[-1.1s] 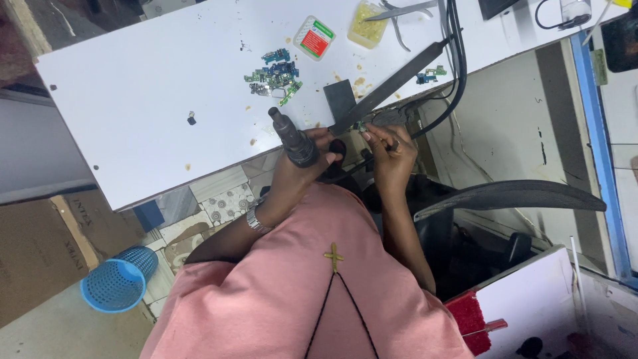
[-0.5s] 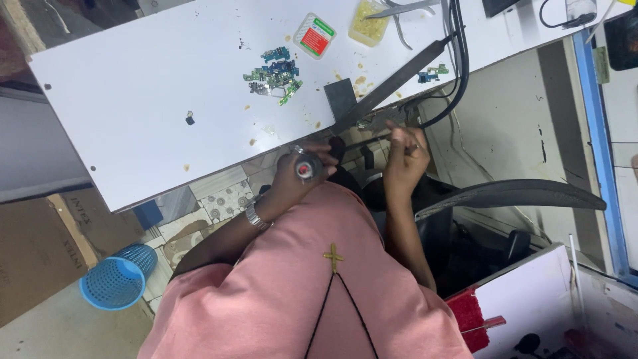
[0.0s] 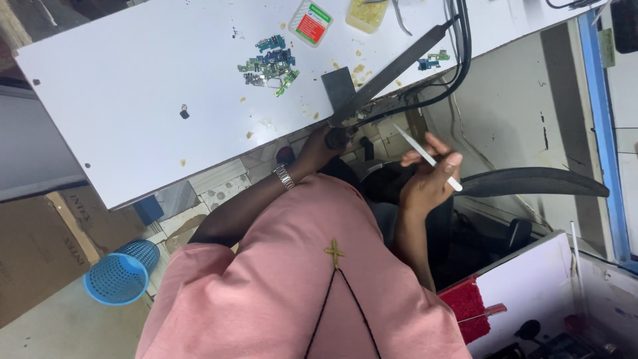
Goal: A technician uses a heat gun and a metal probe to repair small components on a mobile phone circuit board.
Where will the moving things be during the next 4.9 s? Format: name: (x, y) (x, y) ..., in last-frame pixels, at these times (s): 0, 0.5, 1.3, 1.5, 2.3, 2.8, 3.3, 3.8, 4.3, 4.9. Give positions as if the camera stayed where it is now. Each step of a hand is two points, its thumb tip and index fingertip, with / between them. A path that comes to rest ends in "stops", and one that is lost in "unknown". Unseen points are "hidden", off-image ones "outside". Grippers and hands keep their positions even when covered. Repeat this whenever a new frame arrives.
metal tweezers probe: (429, 159) (412, 145) (366, 158) (368, 159) (363, 160) (363, 159) (363, 159) (346, 162) (355, 162) (386, 142)
left hand: (348, 147)/(342, 130) (358, 142)/(346, 131) (356, 142)/(347, 130) (358, 143)/(347, 132) (359, 142)/(349, 132) (362, 141)/(349, 132) (361, 141)/(348, 131) (359, 145)/(348, 134) (359, 139)/(350, 130) (363, 141)/(351, 127)
right hand: (459, 160)/(428, 136) (397, 170)/(405, 139) (369, 163)/(368, 162) (369, 162)/(367, 162) (364, 162)/(363, 162) (365, 160)/(363, 162) (364, 161)/(364, 161) (348, 170)/(347, 172) (356, 168)/(353, 170) (388, 148)/(387, 147)

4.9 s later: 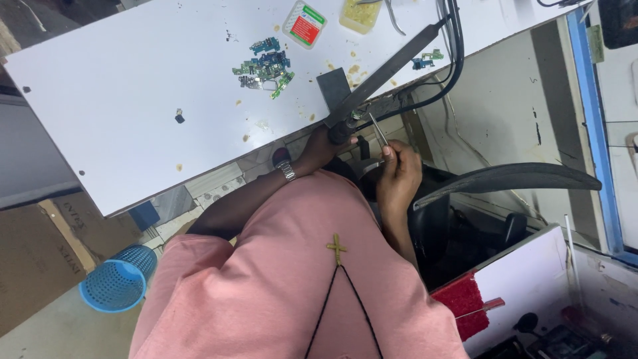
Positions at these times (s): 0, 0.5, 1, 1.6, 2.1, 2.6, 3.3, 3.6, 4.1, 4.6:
metal tweezers probe: (384, 141) (381, 138) (379, 140) (379, 151) (366, 159) (359, 165) stops
right hand: (386, 146)/(385, 145) (382, 142)/(382, 142) (379, 145)/(380, 143) (380, 149)/(378, 151) (367, 156)/(366, 161) (358, 160)/(357, 162) stops

